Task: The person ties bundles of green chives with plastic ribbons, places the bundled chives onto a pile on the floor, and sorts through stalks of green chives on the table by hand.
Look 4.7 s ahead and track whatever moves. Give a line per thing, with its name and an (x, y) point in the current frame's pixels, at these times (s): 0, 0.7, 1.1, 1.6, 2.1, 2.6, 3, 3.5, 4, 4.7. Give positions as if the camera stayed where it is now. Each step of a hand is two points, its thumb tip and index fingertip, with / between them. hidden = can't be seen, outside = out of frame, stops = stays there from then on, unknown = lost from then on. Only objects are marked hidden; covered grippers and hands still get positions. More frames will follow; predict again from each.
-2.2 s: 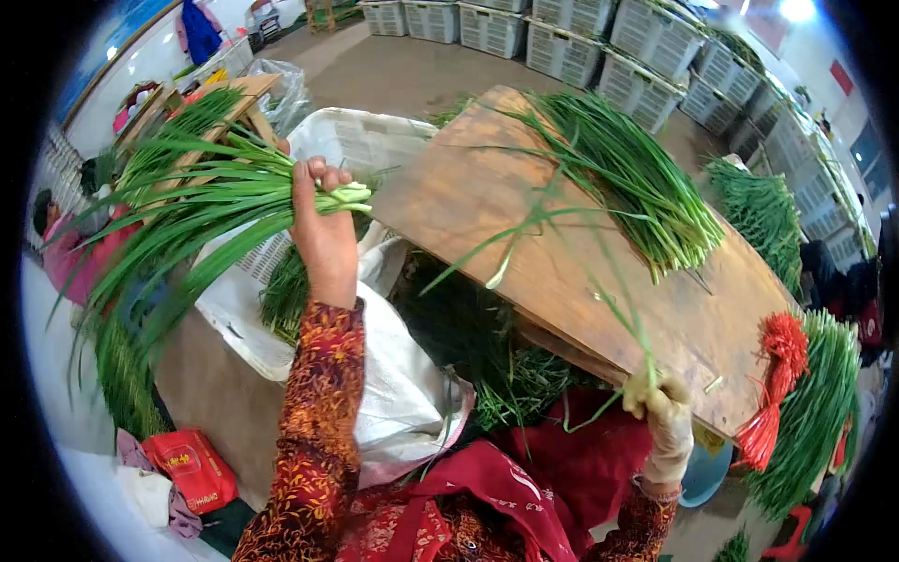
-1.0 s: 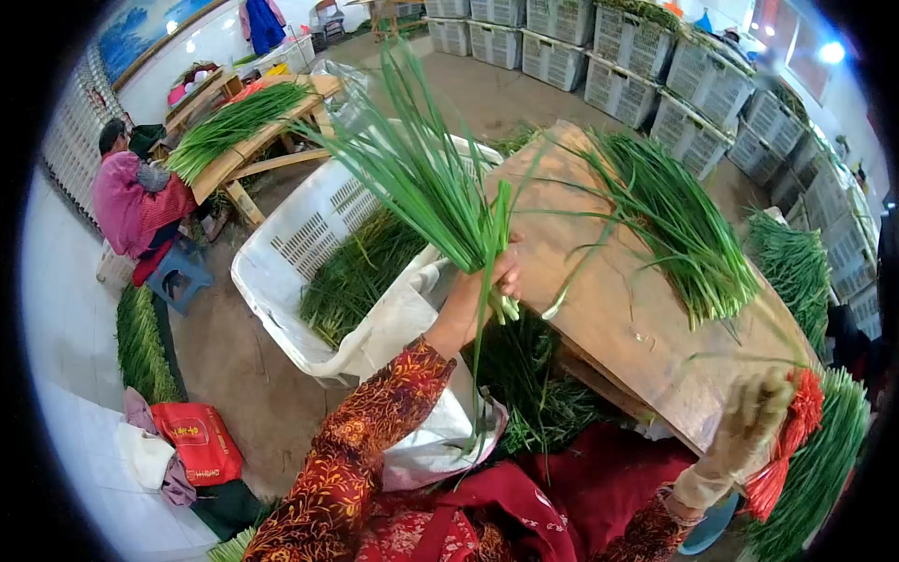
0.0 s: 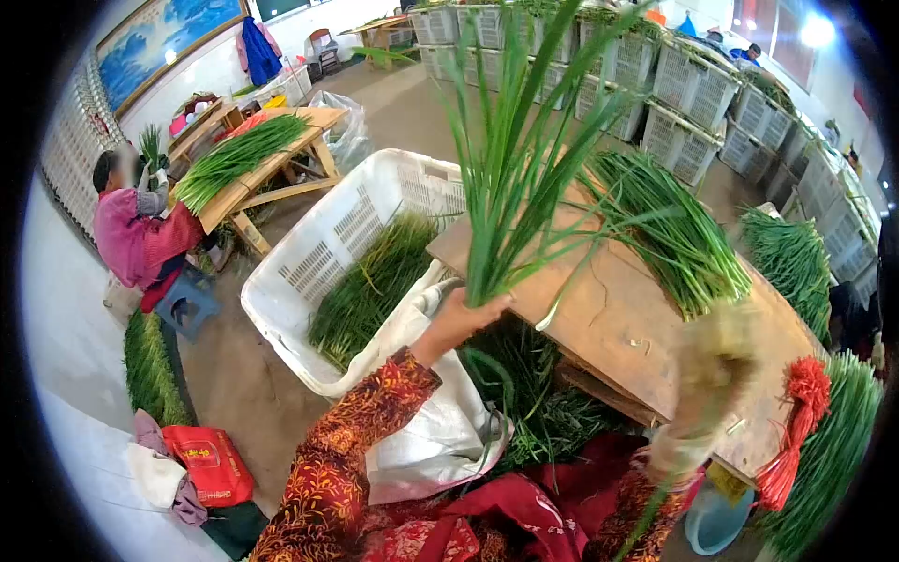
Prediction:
slim bunch of green chives: (508, 190) (503, 265) (535, 277) (632, 330) (806, 350) (768, 388) (758, 385) stops
left hand: (507, 298)/(508, 298) (599, 311)/(595, 289) (633, 349)/(638, 336) (716, 464)/(725, 451) (854, 308)/(850, 300) (699, 504)/(717, 488) (574, 496)/(593, 483) (491, 485)/(508, 476) (599, 327)/(607, 311) (599, 308)/(602, 298)
right hand: (738, 358)/(724, 345) (607, 345)/(620, 327) (645, 373)/(646, 362) (662, 472)/(682, 451) (763, 457)/(763, 461) (753, 454)/(749, 467) (745, 465)/(754, 458) (592, 289)/(613, 281) (672, 305)/(687, 289) (662, 331)/(673, 317)

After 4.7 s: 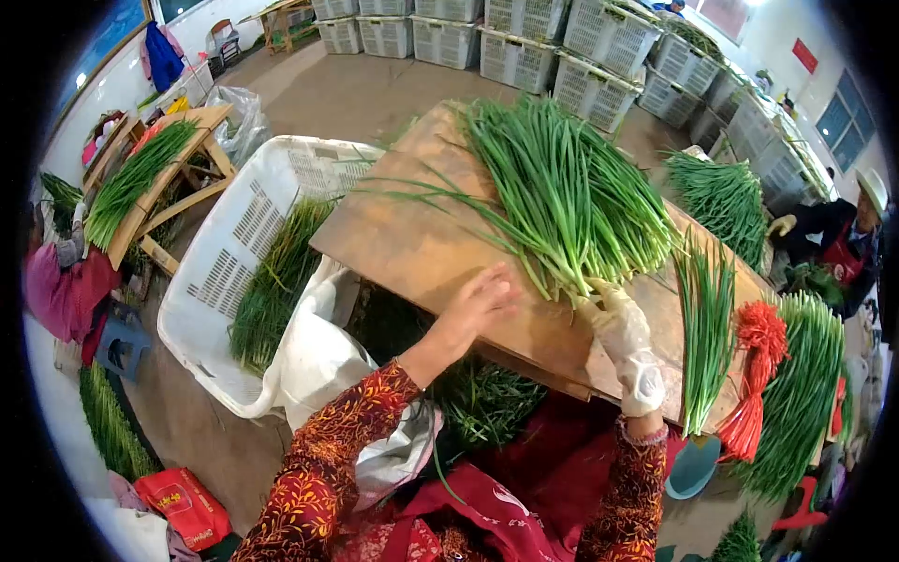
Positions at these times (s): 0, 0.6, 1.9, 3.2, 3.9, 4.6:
thick bunch of green chives: hidden hidden (458, 270) (455, 259) (431, 258) (387, 263)
left hand: (502, 284)/(507, 269) (507, 302)/(513, 285) (477, 311)/(495, 312) (457, 308)/(475, 304) (444, 294)/(458, 293) (433, 277)/(443, 272)
right hand: (582, 300)/(595, 281) (575, 277)/(592, 274) (497, 293)/(496, 289) (481, 296)/(495, 288) (499, 304)/(496, 302) (517, 296)/(532, 292)

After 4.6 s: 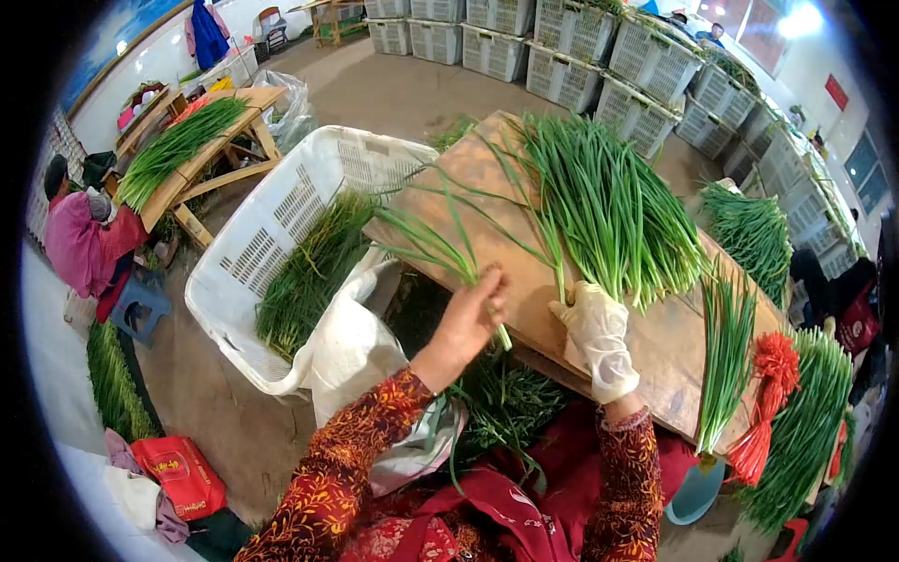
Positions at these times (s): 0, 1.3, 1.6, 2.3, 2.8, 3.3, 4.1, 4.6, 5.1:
thick bunch of green chives: (447, 256) (368, 193) (471, 258) (503, 269) (442, 234) (349, 206) (503, 258) (472, 245) (499, 256)
left hand: (490, 273)/(498, 271) (419, 209)/(430, 216) (520, 285)/(524, 293) (535, 302)/(537, 307) (478, 256)/(493, 258) (407, 203)/(427, 192) (565, 299)/(564, 295) (512, 273)/(515, 274) (550, 290)/(551, 283)
right hand: (561, 301)/(575, 300) (555, 364)/(555, 345) (599, 303)/(607, 298) (551, 322)/(556, 320) (585, 301)/(597, 295) (608, 293)/(612, 298) (579, 321)/(586, 311) (601, 286)/(608, 280) (563, 319)/(572, 312)

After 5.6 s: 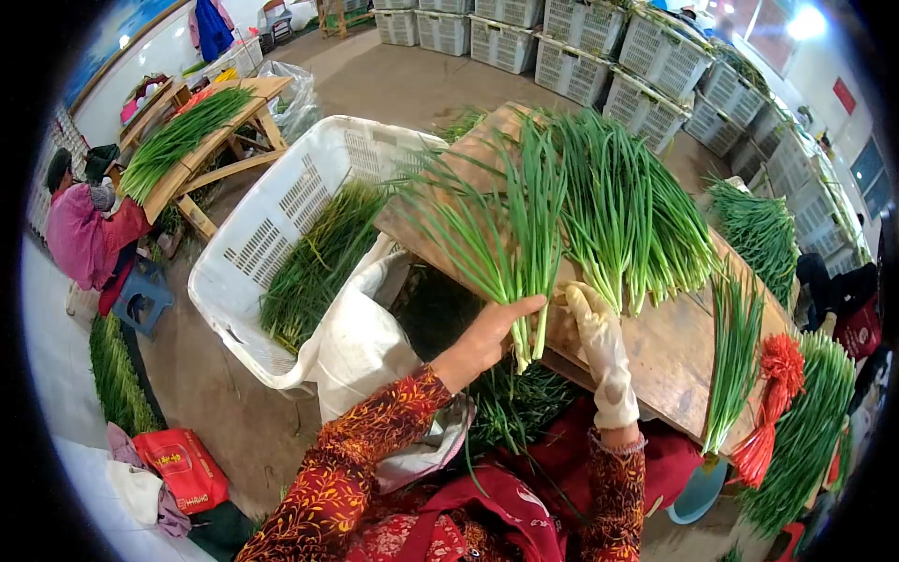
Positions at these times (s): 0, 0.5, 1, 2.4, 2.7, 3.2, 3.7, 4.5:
thick bunch of green chives: (506, 250) (496, 247) (410, 187) (497, 250) (497, 250) (491, 258) (475, 246) (489, 246)
left hand: (539, 299)/(541, 293) (538, 288)/(542, 286) (467, 220)/(474, 220) (554, 302)/(553, 300) (555, 313)/(554, 311) (550, 321)/(548, 321) (524, 289)/(529, 299) (535, 300)/(545, 292)
right hand: (567, 293)/(563, 289) (579, 301)/(575, 299) (576, 366)/(580, 351) (567, 341)/(581, 333) (564, 353)/(573, 346) (562, 294)/(565, 289) (606, 314)/(599, 314) (544, 331)/(544, 339)

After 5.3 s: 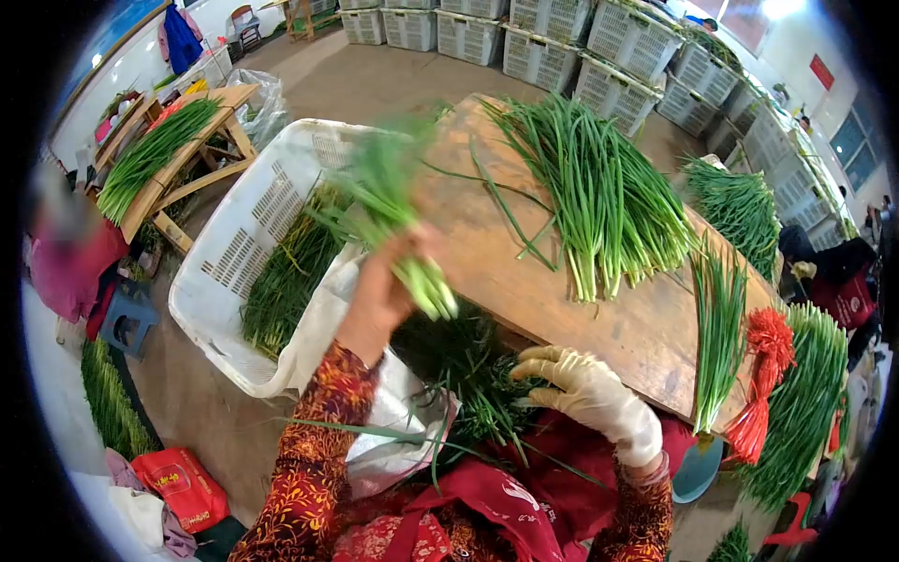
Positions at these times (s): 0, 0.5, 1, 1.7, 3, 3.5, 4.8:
thick bunch of green chives: (386, 211) (463, 216) (489, 231) (475, 236) (493, 238) (475, 241) (459, 244)
left hand: (406, 232)/(430, 211) (523, 266)/(526, 271) (545, 286)/(561, 289) (528, 291)/(536, 292) (548, 298)/(554, 300) (535, 300)/(544, 298) (519, 301)/(533, 303)
right hand: (531, 388)/(529, 375) (597, 282)/(606, 284) (562, 323)/(549, 328) (566, 293)/(562, 289) (566, 328)/(549, 335) (546, 317)/(555, 302) (549, 295)/(541, 297)

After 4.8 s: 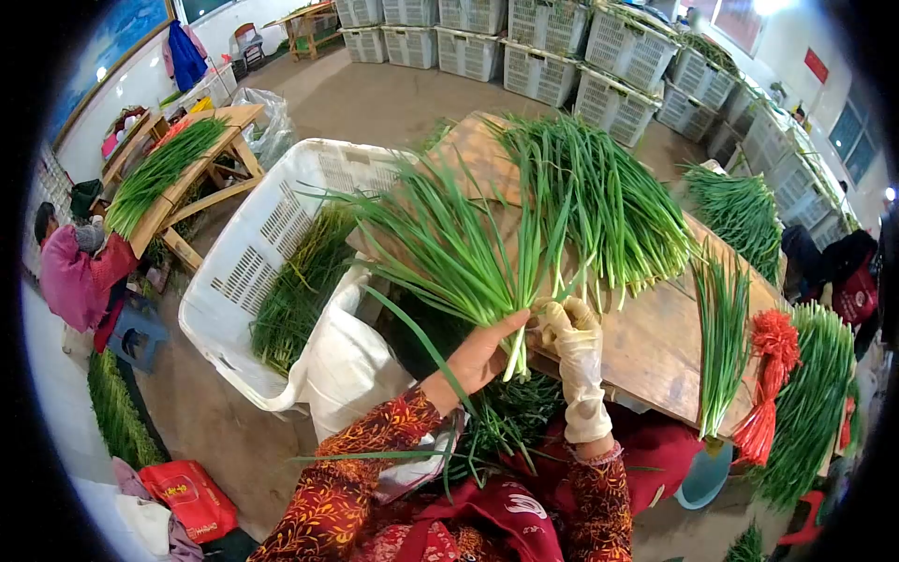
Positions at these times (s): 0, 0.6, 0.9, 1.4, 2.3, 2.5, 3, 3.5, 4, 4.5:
thick bunch of green chives: (464, 260) (386, 225) (430, 254) (468, 252) (469, 272) (471, 274) (487, 287) (546, 303) (762, 358) (739, 351)
left hand: (522, 314)/(536, 316) (480, 248)/(489, 238) (505, 283)/(511, 283) (529, 312)/(541, 301) (535, 324)/(543, 312) (542, 326)/(548, 314) (572, 347)/(578, 328) (628, 427)/(635, 409) (763, 417)/(758, 422) (730, 316)/(710, 281)
right hand: (551, 307)/(544, 309) (536, 414)/(545, 402) (548, 289)/(570, 295) (540, 334)/(544, 332) (565, 344)/(551, 354) (582, 345)/(571, 364) (623, 336)/(596, 313) (592, 453)/(603, 408) (714, 449)/(700, 449) (728, 407)/(711, 425)

